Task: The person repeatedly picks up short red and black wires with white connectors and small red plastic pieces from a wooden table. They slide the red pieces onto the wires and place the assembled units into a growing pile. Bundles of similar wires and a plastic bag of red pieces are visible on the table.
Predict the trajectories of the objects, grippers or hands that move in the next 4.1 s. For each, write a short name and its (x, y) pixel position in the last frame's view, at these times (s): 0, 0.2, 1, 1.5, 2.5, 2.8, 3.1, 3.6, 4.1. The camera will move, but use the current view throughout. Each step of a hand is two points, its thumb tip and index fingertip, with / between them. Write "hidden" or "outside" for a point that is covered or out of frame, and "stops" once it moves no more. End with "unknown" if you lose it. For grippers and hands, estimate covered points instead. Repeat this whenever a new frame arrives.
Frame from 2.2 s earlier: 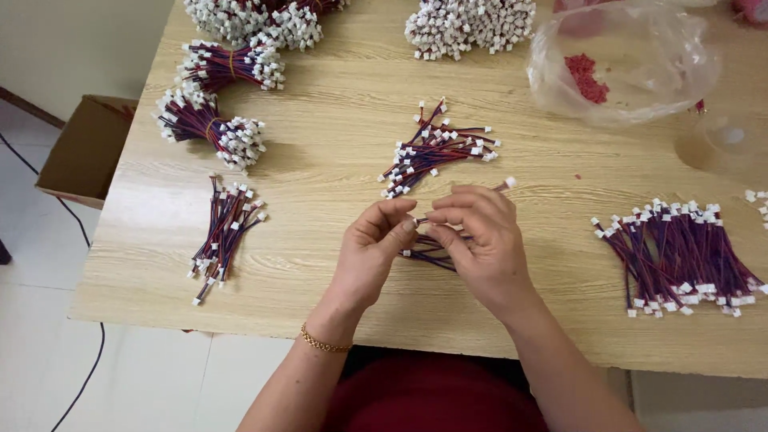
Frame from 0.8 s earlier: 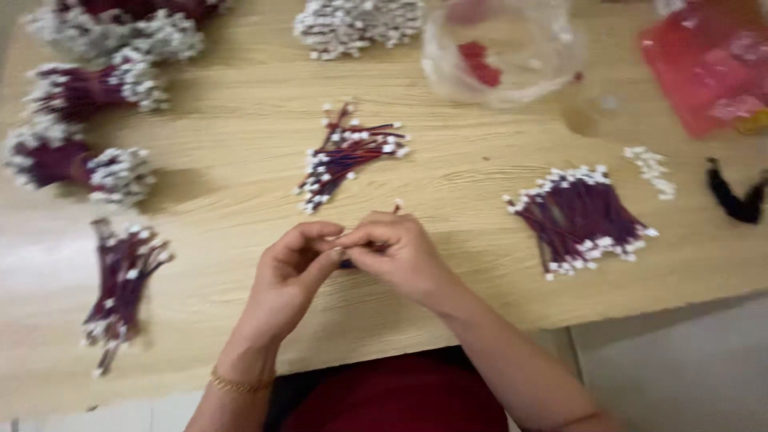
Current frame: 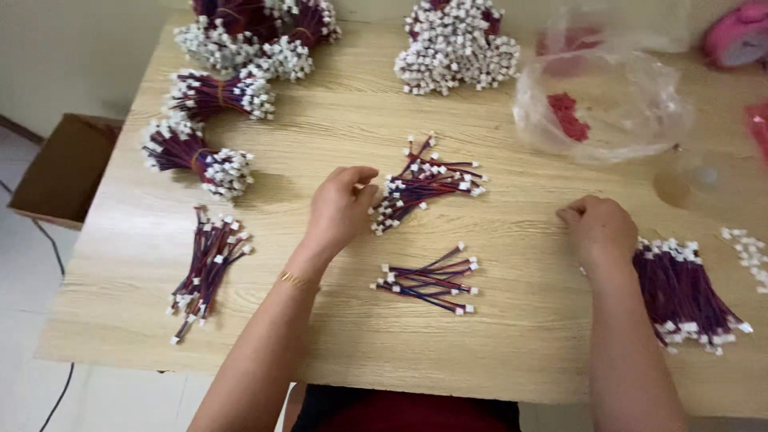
red and black wire with white connectors: hidden hidden (417, 182) (399, 191) (428, 269) (428, 273) (428, 271) (430, 264) hidden
left hand: (372, 190)/(375, 175) (388, 175)/(391, 163) (389, 195)/(392, 186) (362, 198)/(365, 185) (407, 265)/(402, 248) (406, 270)/(402, 251) (408, 271)/(403, 252) (406, 279)/(405, 261) (377, 269)/(383, 253)
right hand: (559, 211)/(566, 216) (562, 209)/(565, 216) (530, 217)/(539, 204) (471, 246)/(472, 232) (409, 274)/(409, 263) (413, 277)/(410, 269) (409, 278)/(409, 268) (410, 282)/(400, 273) (426, 286)/(438, 289)

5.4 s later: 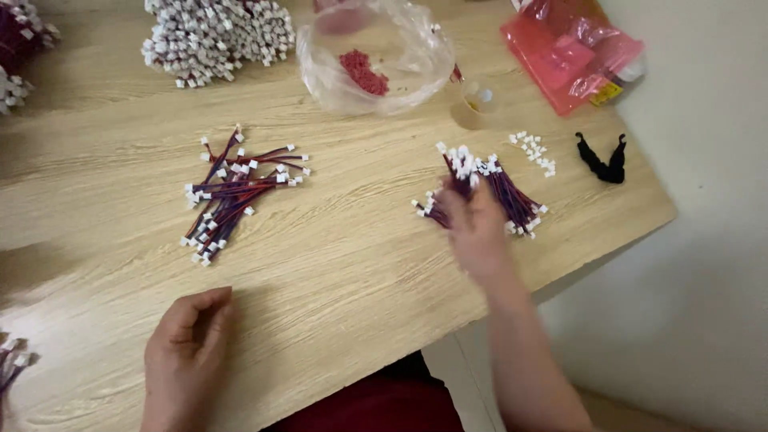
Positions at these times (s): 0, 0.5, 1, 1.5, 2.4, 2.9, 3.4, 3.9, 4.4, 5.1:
small bunch of wires with white connectors: (463, 182) (482, 195) hidden hidden hidden hidden hidden hidden hidden hidden
pinch of small red plastic pieces: hidden hidden hidden hidden (364, 109) (340, 198) stops
red and black wire with white connectors: hidden hidden hidden hidden hidden (221, 165) (216, 176) (245, 253) (284, 301) (282, 306)
left hand: (225, 311)/(227, 295) (228, 306)/(233, 293) (228, 303)/(233, 288) (216, 296)/(223, 286) (207, 297)/(212, 283) (194, 193)/(198, 185) (179, 197)/(175, 191) (188, 292)/(182, 276) (236, 327)/(231, 312) (244, 330)/(240, 314)
right hand: (446, 193)/(446, 184) (473, 214)/(484, 203) (412, 120)/(404, 110) (370, 88)/(373, 87) (349, 99)/(351, 93) (351, 185)/(336, 181) (351, 208)/(348, 200) (332, 255)/(321, 242) (347, 283)/(339, 272) (333, 293)/(322, 282)

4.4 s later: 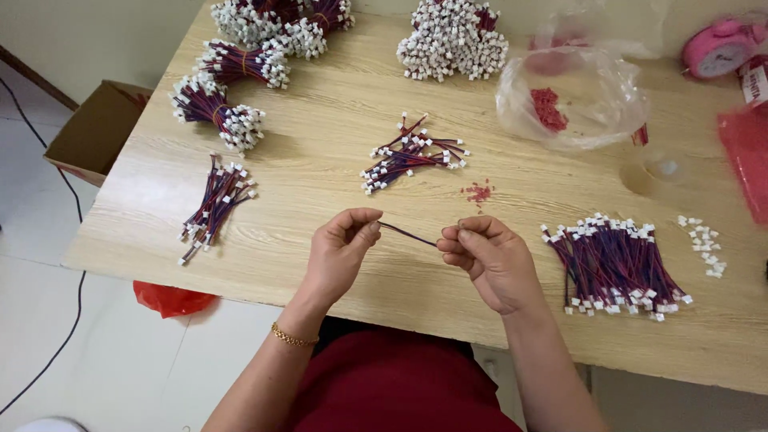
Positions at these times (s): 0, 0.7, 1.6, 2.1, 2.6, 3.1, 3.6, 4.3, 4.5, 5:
red and black wire with white connectors: (408, 234) (406, 235) (414, 224) (416, 231) (413, 228) (408, 246) (418, 250) (412, 241) stops
left hand: (376, 226)/(377, 216) (381, 229)/(383, 219) (387, 221)/(381, 202) (396, 218)/(393, 199) (390, 209)/(388, 191) (388, 227)/(388, 203) (399, 237)/(404, 223) (376, 147)/(379, 137) (387, 148)/(388, 140) (386, 155)/(391, 148)
right hand: (464, 236)/(462, 224) (452, 233)/(448, 221) (404, 226)/(405, 212) (396, 217)/(397, 211) (394, 211)/(393, 204) (394, 227)/(394, 219) (421, 228)/(415, 221) (485, 213)/(489, 207) (485, 214)/(488, 205) (487, 207)/(488, 209)

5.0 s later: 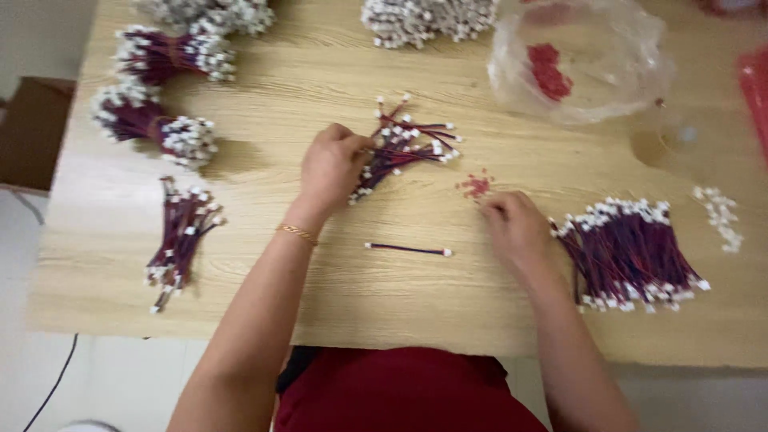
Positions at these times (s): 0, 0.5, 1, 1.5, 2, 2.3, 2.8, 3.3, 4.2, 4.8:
red and black wire with white connectors: hidden (390, 150) (389, 153) (390, 209) (402, 227) (387, 203) (335, 204) (371, 217) (398, 241) (398, 242)
left hand: (365, 155)/(370, 146) (364, 153)/(366, 148) (359, 156)/(357, 149) (353, 210)/(353, 200) (372, 227)/(374, 218) (341, 214)/(342, 203) (286, 223)/(288, 213) (327, 228)/(327, 218) (364, 246)/(356, 224) (367, 246)/(361, 222)
right hand: (486, 206)/(488, 206) (475, 228)/(479, 213) (460, 224)/(463, 217) (393, 241)/(394, 226) (393, 237)/(392, 229) (402, 237)/(402, 228) (400, 235)/(402, 229) (393, 237)/(395, 236) (367, 249)/(361, 241) (371, 250)/(370, 241)

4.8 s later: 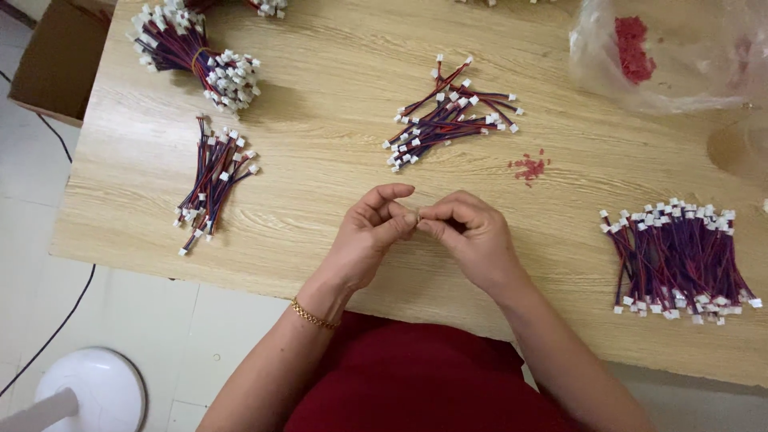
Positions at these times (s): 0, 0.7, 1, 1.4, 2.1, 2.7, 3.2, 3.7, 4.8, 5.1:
red and black wire with white connectors: hidden hidden hidden hidden (441, 89) (420, 115) (409, 122) (447, 172) (430, 202) (442, 202)
red and black wire with white connectors: hidden hidden hidden hidden hidden hidden (407, 114) (444, 151) (359, 155) (359, 155)
left hand: (415, 217)/(411, 190) (407, 216)/(411, 203) (403, 176)/(407, 163) (416, 121)/(417, 109) (415, 121)/(416, 117) (379, 140)/(384, 129) (360, 145)/(366, 133) (394, 187)/(406, 178) (379, 219)/(380, 198) (386, 220)/(392, 204)
right hand: (420, 221)/(421, 212) (442, 220)/(435, 213) (531, 183)/(542, 183) (540, 193)/(546, 191) (520, 197)/(525, 183) (490, 204)/(498, 189) (490, 209)/(495, 195) (492, 178)/(498, 163) (487, 211)/(489, 197) (498, 212)/(500, 199)

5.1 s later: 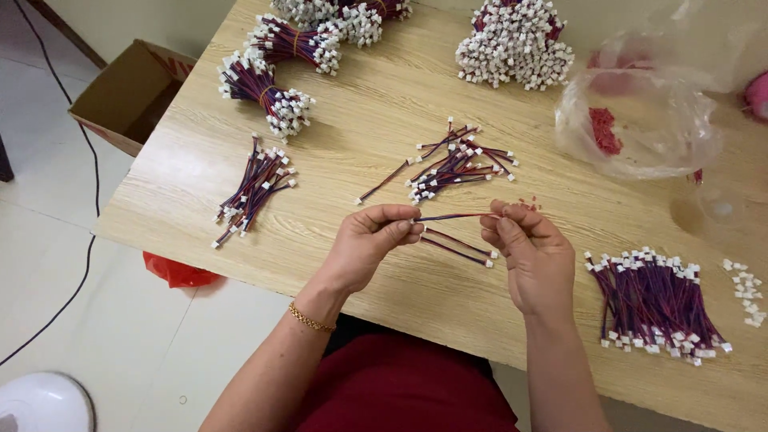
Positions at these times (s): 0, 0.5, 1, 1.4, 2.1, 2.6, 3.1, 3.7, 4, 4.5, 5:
red and black wire with white connectors: (456, 216) (462, 222) (459, 215) (454, 211) (457, 210) (465, 221) (460, 201) stops
red and black wire with white connectors: (384, 181) (384, 181) (384, 181) (384, 181) (384, 181) (384, 181) (384, 181) (385, 187) (412, 175) (460, 202) (456, 222)
left hand: (409, 225)/(415, 212) (421, 223)/(415, 208) (425, 224)/(420, 213) (425, 225)/(420, 215) (428, 225)/(423, 210) (419, 239)/(419, 221) (365, 207)/(355, 185) (359, 200)/(356, 196) (383, 196)/(383, 185) (420, 210)/(419, 200) (427, 218)/(427, 201)
right hand: (503, 221)/(505, 212) (443, 229)/(445, 221) (434, 228)/(435, 215) (428, 229)/(431, 220) (432, 227)/(433, 218) (430, 240)/(425, 231) (514, 207)/(517, 202) (502, 198)/(504, 195) (474, 214)/(474, 202) (455, 220)/(456, 211) (434, 220)/(433, 210)

